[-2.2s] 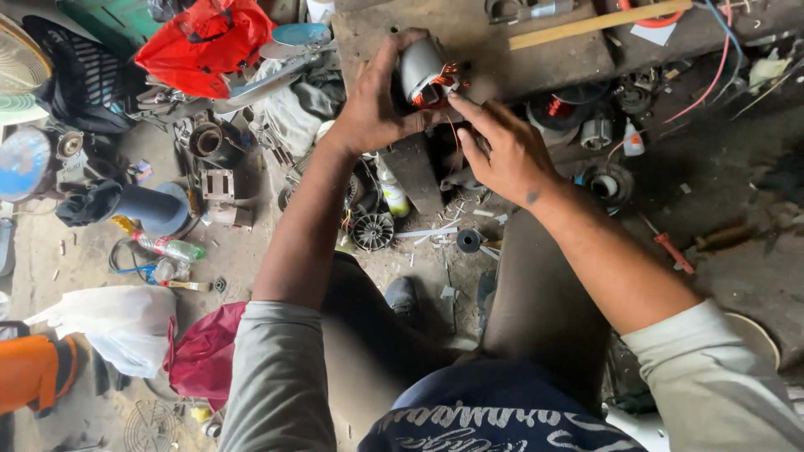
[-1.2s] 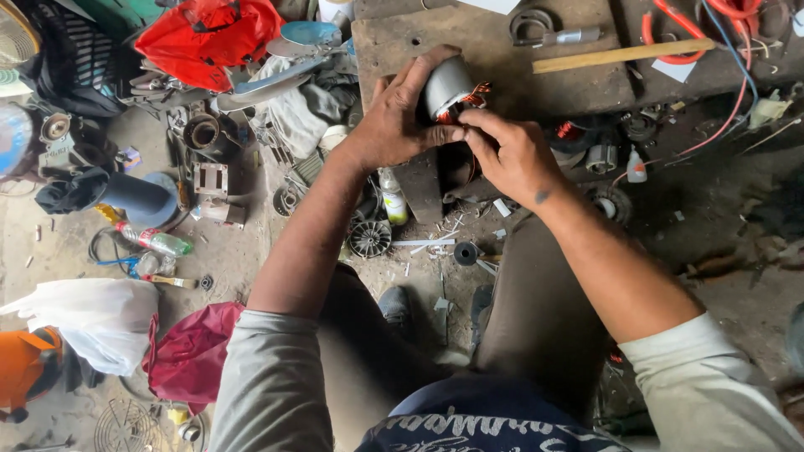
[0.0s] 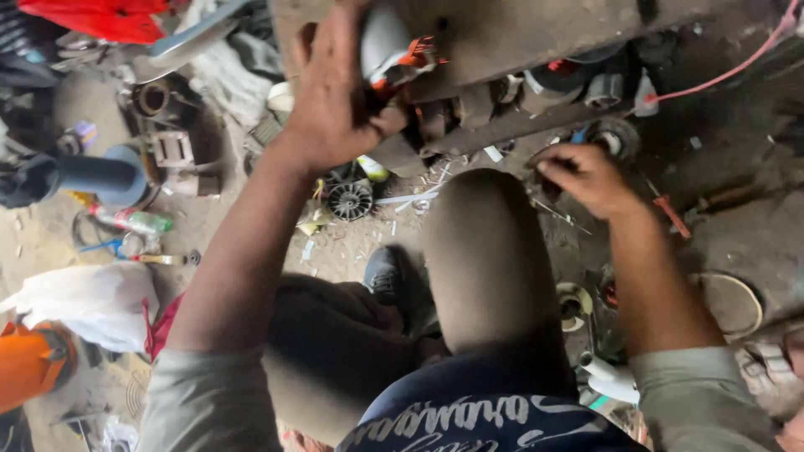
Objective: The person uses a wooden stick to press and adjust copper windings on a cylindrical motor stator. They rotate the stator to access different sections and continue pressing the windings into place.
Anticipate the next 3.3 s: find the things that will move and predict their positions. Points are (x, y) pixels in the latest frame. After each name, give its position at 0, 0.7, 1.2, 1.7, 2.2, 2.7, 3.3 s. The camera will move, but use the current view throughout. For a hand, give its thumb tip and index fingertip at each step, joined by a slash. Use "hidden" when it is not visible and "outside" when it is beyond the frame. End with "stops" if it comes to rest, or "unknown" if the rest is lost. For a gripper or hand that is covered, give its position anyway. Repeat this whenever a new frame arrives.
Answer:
motor stator with copper windings: (392, 48) (391, 37) (383, 47) (381, 49) (385, 48) (376, 42) (373, 47)
small white insulation paper piece: hidden (497, 161) (476, 118) (417, 82) (415, 76) (401, 73) hidden
left hand: (403, 106)/outside (410, 91)/outside (403, 102)/(350, 3) (408, 97)/(352, 5) (408, 97)/(351, 5) (408, 100)/outside (398, 110)/(357, 2)
right hand: (539, 169)/(533, 169) (499, 161)/(507, 159) (485, 127)/(483, 109) (431, 84)/(428, 82) (422, 78)/(423, 80) (410, 84)/(408, 91) (416, 93)/(397, 85)

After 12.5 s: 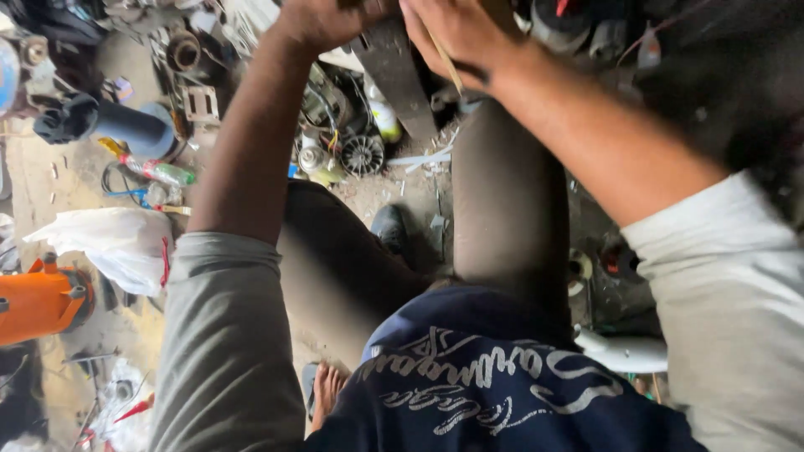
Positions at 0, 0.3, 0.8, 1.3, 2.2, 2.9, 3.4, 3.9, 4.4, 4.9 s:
flat wooden stick: (440, 53) outside outside outside outside outside outside outside outside outside
right hand: (424, 38)/(414, 31) outside outside outside (361, 20)/outside (378, 13)/outside outside (374, 10)/outside outside (488, 10)/outside

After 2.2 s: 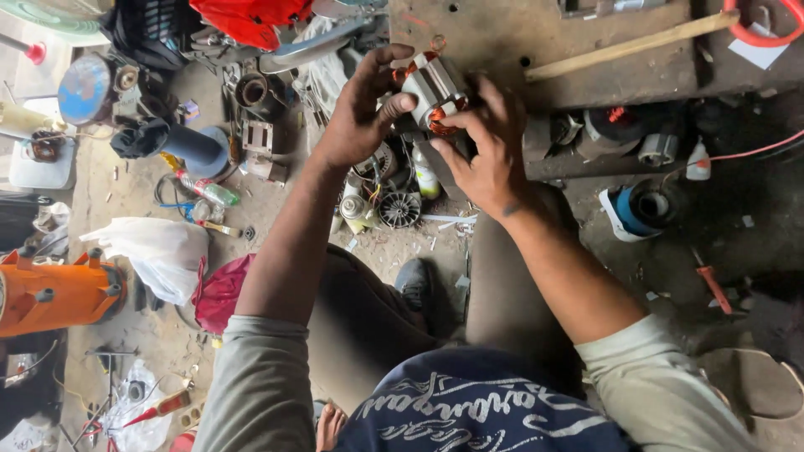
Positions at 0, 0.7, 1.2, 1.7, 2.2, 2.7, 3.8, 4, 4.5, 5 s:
motor stator with copper windings: (433, 92) (441, 79) (442, 80) (444, 80) (455, 87) (453, 89) (459, 77) (469, 77) (459, 85) (463, 72)
flat wooden stick: (631, 46) (631, 46) (631, 46) (631, 46) (594, 66) (515, 123) (493, 95) (505, 106) (512, 83) (499, 79)
left hand: (414, 102)/(411, 61) (447, 128)/(414, 52) (424, 118)/(420, 59) (424, 107)/(407, 63) (454, 142)/(446, 53) (462, 139)/(478, 71) (469, 138)/(474, 70) (473, 135)/(481, 68) (464, 125)/(476, 71) (473, 120)/(480, 62)
right hand: (433, 135)/(452, 121) (449, 126)/(457, 114) (461, 131)/(472, 103) (448, 132)/(437, 111) (616, 74)/(628, 80) (553, 137)/(530, 117) (563, 84)/(542, 95) (577, 114)/(555, 107) (573, 90)/(572, 110) (549, 67)/(535, 86)

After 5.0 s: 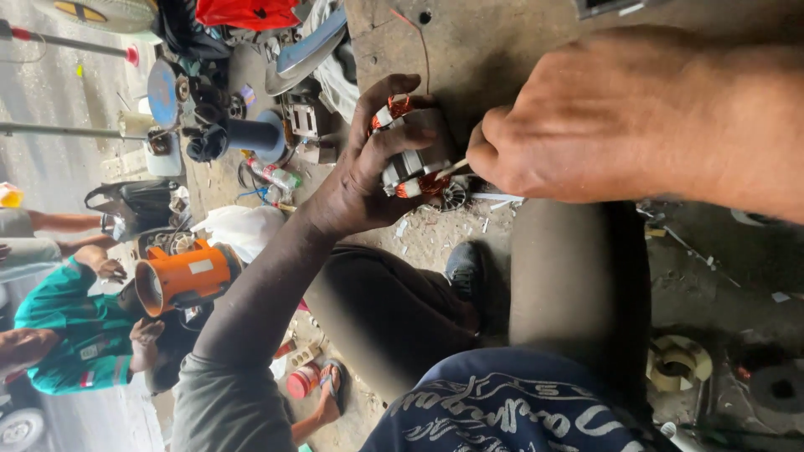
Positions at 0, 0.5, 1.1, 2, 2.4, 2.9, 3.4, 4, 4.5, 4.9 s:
flat wooden stick: (454, 167) (680, 312) (593, 239) (588, 170) (550, 245) (577, 225) (545, 269) (532, 289) (550, 263) (559, 237)
left hand: (442, 199)/(430, 138) (436, 192)/(431, 150) (436, 197)/(422, 151) (431, 203)/(421, 145) (433, 197)/(418, 147) (433, 191)/(420, 146) (435, 184)/(418, 148) (429, 185)/(417, 149) (427, 219)/(423, 143) (427, 210)/(422, 142)
right hand: (549, 113)/(531, 139) (641, 328)/(636, 305) (526, 254)/(481, 216) (495, 226)/(453, 189) (508, 252)/(456, 212) (490, 240)/(453, 203) (520, 232)/(453, 212) (480, 246)/(448, 233) (509, 248)/(458, 214) (493, 235)/(450, 206)

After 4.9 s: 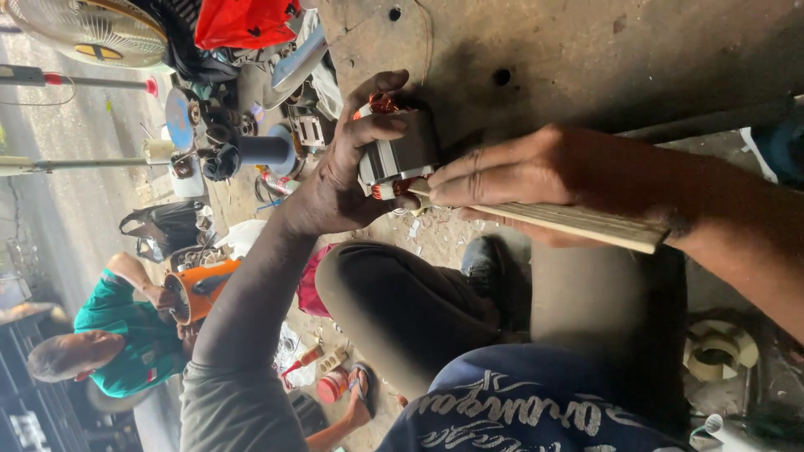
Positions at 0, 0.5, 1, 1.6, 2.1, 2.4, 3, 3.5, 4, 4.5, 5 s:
motor stator with copper windings: (397, 149) (396, 154) (394, 151) (375, 160) (372, 166) (369, 170) (357, 188) (352, 190) (346, 186) (344, 190) (341, 202)
flat wooden stick: (540, 216) (526, 245) (519, 251) (578, 305) (486, 241) (469, 246) (449, 314) (501, 326) (454, 316) (430, 308) (458, 295)
left hand: (418, 203)/(402, 132) (423, 193)/(401, 131) (424, 183)/(397, 128) (407, 187)/(356, 139) (396, 183)/(365, 146) (398, 183)/(364, 149) (391, 214)/(341, 170) (383, 211)/(342, 179) (380, 213)/(340, 179) (372, 212)/(337, 182) (381, 221)/(325, 201)
right hand: (488, 223)/(437, 195) (449, 225)/(432, 197) (478, 228)/(428, 206) (495, 278)/(468, 245) (401, 217)/(398, 205) (386, 220)/(384, 215) (436, 265)/(409, 262) (423, 288)/(415, 264) (402, 271)/(371, 245) (382, 262)/(359, 244) (413, 278)/(379, 248)

